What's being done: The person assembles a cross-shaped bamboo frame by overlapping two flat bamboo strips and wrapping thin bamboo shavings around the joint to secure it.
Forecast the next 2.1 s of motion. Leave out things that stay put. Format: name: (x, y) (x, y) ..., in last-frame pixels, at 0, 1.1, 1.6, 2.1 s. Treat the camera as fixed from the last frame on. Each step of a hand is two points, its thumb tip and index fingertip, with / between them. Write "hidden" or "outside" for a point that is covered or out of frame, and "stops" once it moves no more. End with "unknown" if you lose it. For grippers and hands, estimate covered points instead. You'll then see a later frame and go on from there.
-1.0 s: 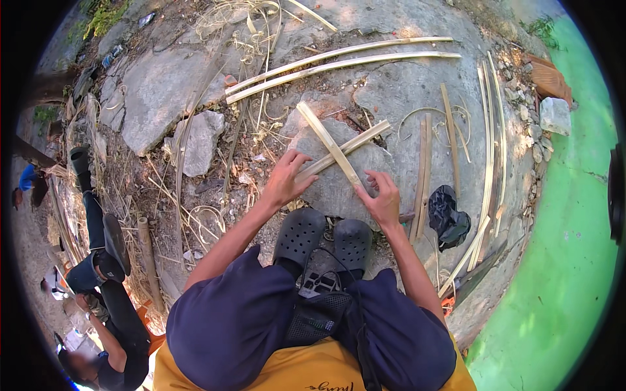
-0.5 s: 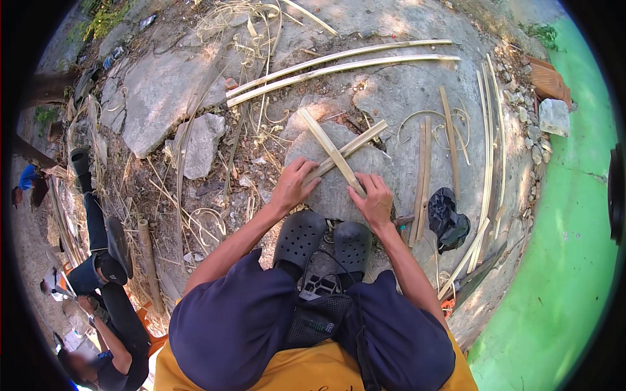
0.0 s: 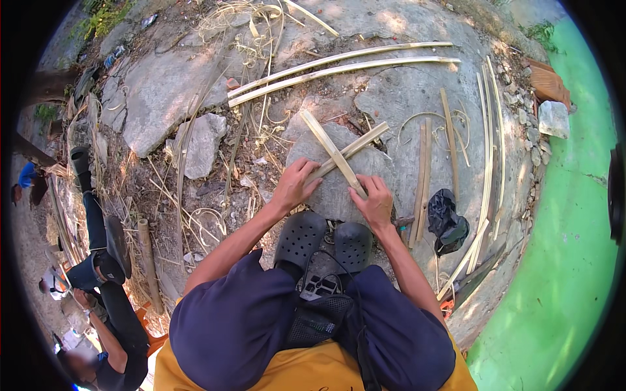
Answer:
left hand: (321, 179)/(318, 164) (342, 169)/(335, 135) (355, 174)/(342, 135) (353, 174)/(341, 135)
right hand: (353, 188)/(359, 176) (413, 134)/(417, 132) (416, 135)/(420, 132) (369, 149)/(367, 144)

